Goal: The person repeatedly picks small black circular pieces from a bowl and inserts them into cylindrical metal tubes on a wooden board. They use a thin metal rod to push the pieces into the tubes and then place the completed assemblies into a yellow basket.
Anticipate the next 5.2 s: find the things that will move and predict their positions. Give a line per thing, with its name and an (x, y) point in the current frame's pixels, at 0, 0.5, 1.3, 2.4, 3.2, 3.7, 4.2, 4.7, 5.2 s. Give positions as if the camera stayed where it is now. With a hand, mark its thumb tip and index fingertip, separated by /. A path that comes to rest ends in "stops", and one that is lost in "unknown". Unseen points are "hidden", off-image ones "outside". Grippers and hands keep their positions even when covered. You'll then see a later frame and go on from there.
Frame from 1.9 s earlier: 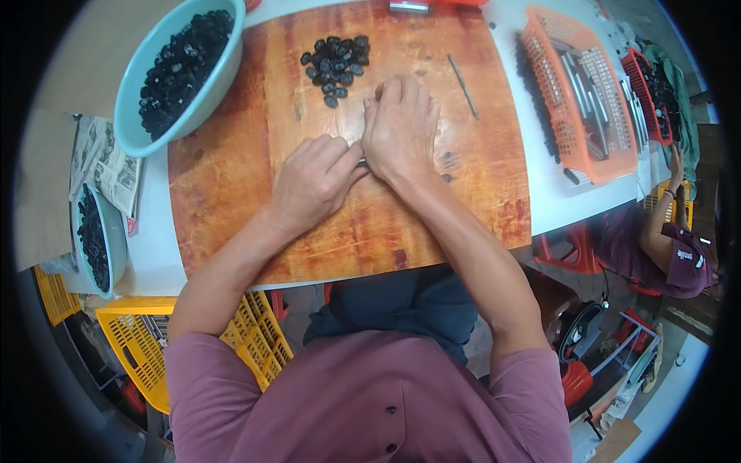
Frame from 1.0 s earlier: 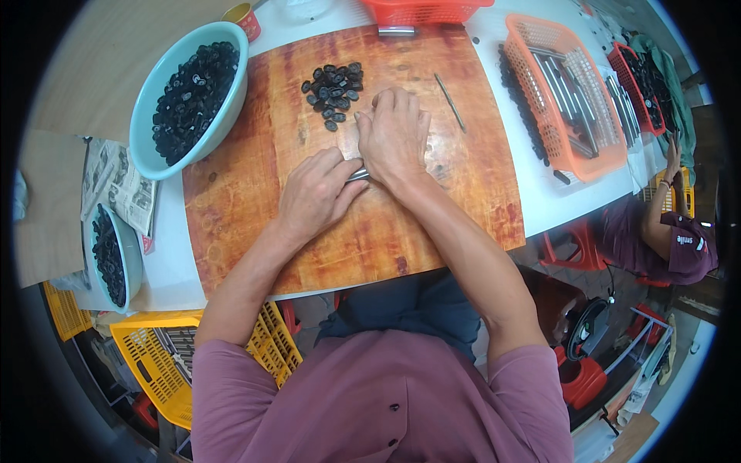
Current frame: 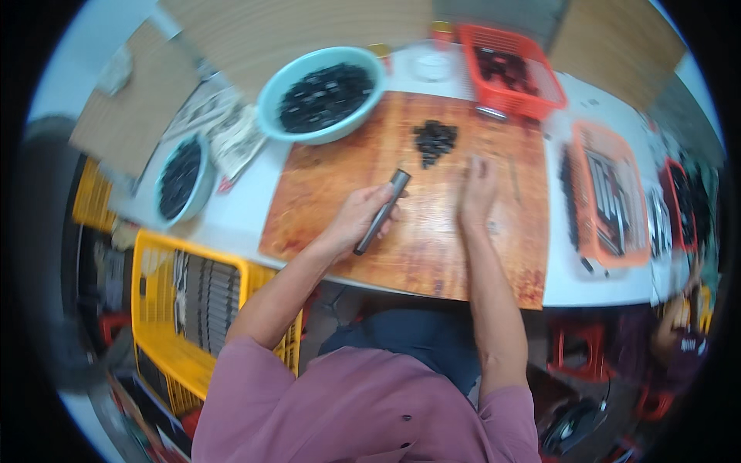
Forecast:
steel tube with black fitting: (382, 212) (201, 264) (192, 304) (188, 313) stops
left hand: (388, 185)/(401, 198) (190, 254)/(204, 252) (189, 303)/(191, 304) (183, 291)/(179, 300) (188, 309)/(182, 310) (188, 310)/(184, 306) (183, 312)/(183, 310) (185, 307)/(184, 305) (185, 304)/(184, 301)
right hand: (474, 158)/(471, 164) (483, 152)/(482, 156) (500, 153)/(504, 156) (506, 148)/(512, 152) (504, 149)/(511, 156) stops

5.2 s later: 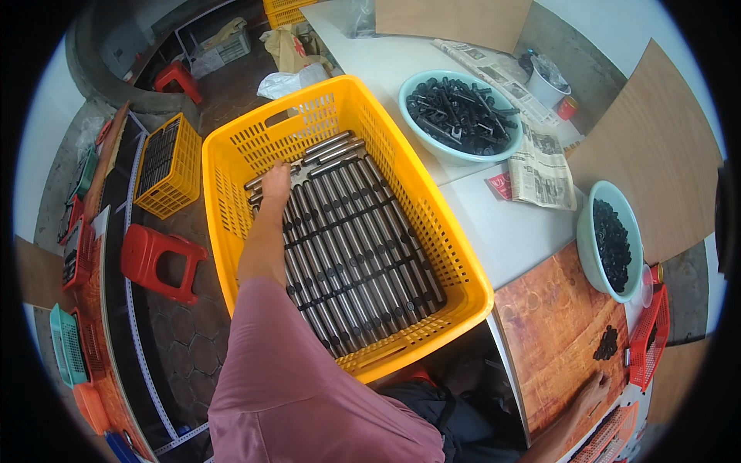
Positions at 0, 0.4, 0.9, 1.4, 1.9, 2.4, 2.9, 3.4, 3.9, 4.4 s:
left hand: (283, 175)/(284, 171) (286, 176)/(290, 169) (290, 177)/(290, 169) (308, 169)/(297, 162) (464, 179)/(477, 170) (591, 348)/(626, 323) (602, 349)/(613, 336) (597, 352)/(609, 344) (598, 355)/(606, 347) (606, 348)/(618, 337)
right hand: (603, 371)/(601, 376) (602, 370)/(600, 376) (602, 370)/(599, 375) (601, 368)/(598, 371) (592, 364)/(591, 364) (604, 367)/(600, 366) (605, 371)/(602, 369) (605, 373)/(606, 370) outside outside

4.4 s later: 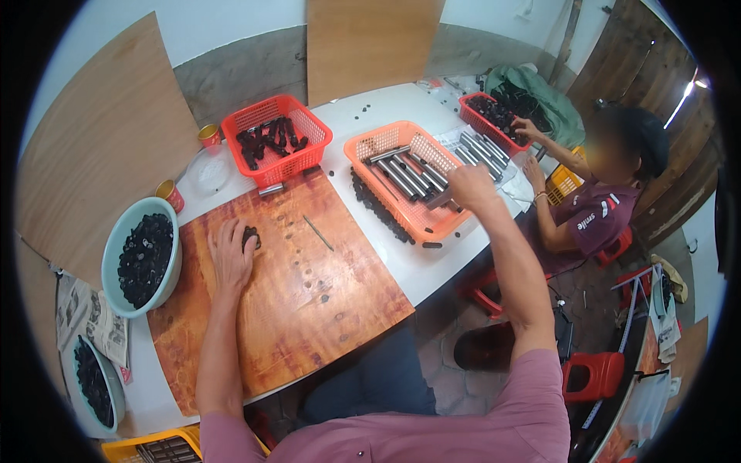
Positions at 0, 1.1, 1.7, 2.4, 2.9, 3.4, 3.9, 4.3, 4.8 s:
steel tube with oval side opening: (443, 197) (275, 260) (274, 260) (291, 281) (289, 292) (286, 288) (270, 259) stops
small black oval piece: hidden hidden hidden hidden (264, 243) (276, 244) (289, 237) (288, 239) (277, 236)
left hand: (250, 239)/(239, 222) (272, 251)/(280, 245) (274, 252)/(283, 244) (294, 273)/(310, 260) (300, 294)/(317, 278) (298, 284)/(313, 272) (271, 253)/(281, 240) stops
right hand: (456, 192)/(458, 188) (327, 240)/(331, 235) (311, 237)/(311, 233) (312, 240)/(310, 234) (267, 243)/(266, 236) (280, 246)/(276, 238) (294, 246)/(288, 236) (294, 245)/(290, 233) (283, 244)/(281, 230)

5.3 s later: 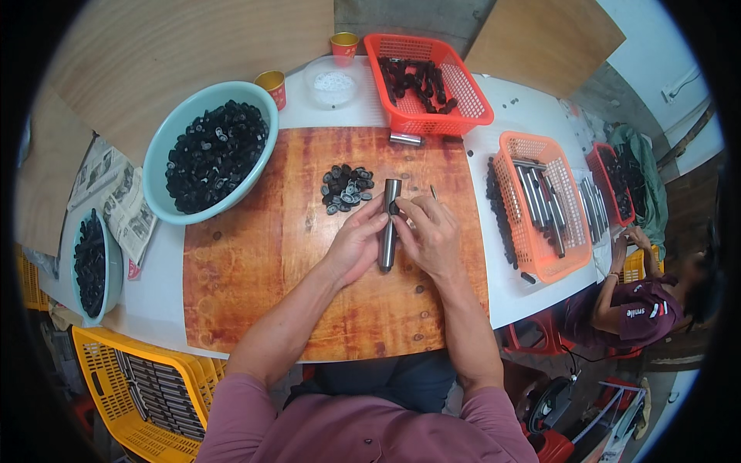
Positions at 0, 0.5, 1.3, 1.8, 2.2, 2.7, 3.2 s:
steel tube with oval side opening: (389, 225) (384, 229) (390, 234) (388, 235) (383, 232) (372, 244) (378, 249)
left hand: (387, 214)/(396, 191) (378, 204)/(395, 202) (394, 213)/(406, 225) (391, 213)/(401, 228) (390, 222)/(394, 227) (366, 257)/(368, 238) (370, 265)/(374, 243)
right hand: (400, 217)/(403, 202) (397, 215)/(401, 196) (408, 205)/(412, 189) (407, 208)/(413, 187) (407, 206)/(406, 183) (391, 236)/(387, 226) (397, 247)/(391, 235)

